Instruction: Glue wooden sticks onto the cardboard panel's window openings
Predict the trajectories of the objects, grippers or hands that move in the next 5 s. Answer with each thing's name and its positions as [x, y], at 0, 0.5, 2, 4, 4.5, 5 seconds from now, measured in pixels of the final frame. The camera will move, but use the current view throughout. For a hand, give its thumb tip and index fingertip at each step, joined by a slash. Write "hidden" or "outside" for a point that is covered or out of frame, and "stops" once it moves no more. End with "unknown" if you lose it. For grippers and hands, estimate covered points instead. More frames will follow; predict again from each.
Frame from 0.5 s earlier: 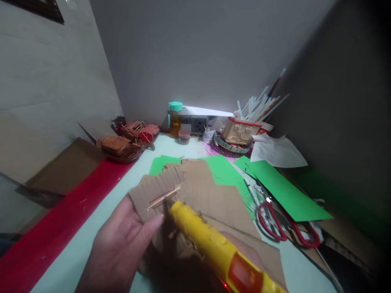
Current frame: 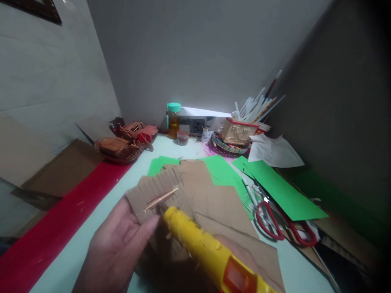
cardboard panel with window openings: [160, 213] [165, 217] [165, 214] hidden hidden [171, 244]
yellow hot glue gun: hidden [262, 203] [228, 203] stops
short wooden stick: hidden hidden [178, 217] [174, 220] [170, 223] [167, 227]
left hand: [161, 203]/[146, 181] [160, 199]/[152, 175] [169, 211]/[155, 182] unknown

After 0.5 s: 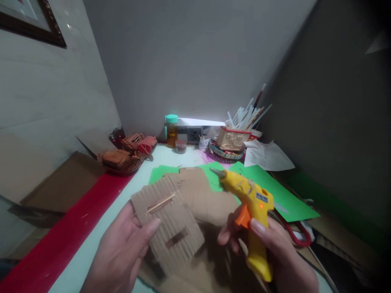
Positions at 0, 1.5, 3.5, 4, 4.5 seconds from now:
cardboard panel with window openings: [167, 223] [167, 221] hidden hidden [173, 250]
yellow hot glue gun: [252, 205] [225, 208] stops
short wooden stick: hidden [179, 222] [175, 225] [172, 229] [169, 233]
left hand: [162, 206]/[154, 185] [170, 217]/[156, 191] unknown
right hand: [249, 217]/[230, 237] [191, 225]/[185, 238] [184, 230]/[186, 247] [180, 238]/[182, 259] [209, 222]/[207, 235]

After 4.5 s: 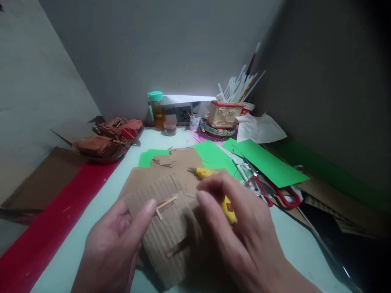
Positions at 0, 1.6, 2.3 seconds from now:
cardboard panel with window openings: [165, 230] [176, 232] [177, 233]
short wooden stick: [159, 214] hidden [169, 213]
right hand: [200, 196]/[199, 210] [193, 219]/[195, 222] [197, 211]/[190, 216]

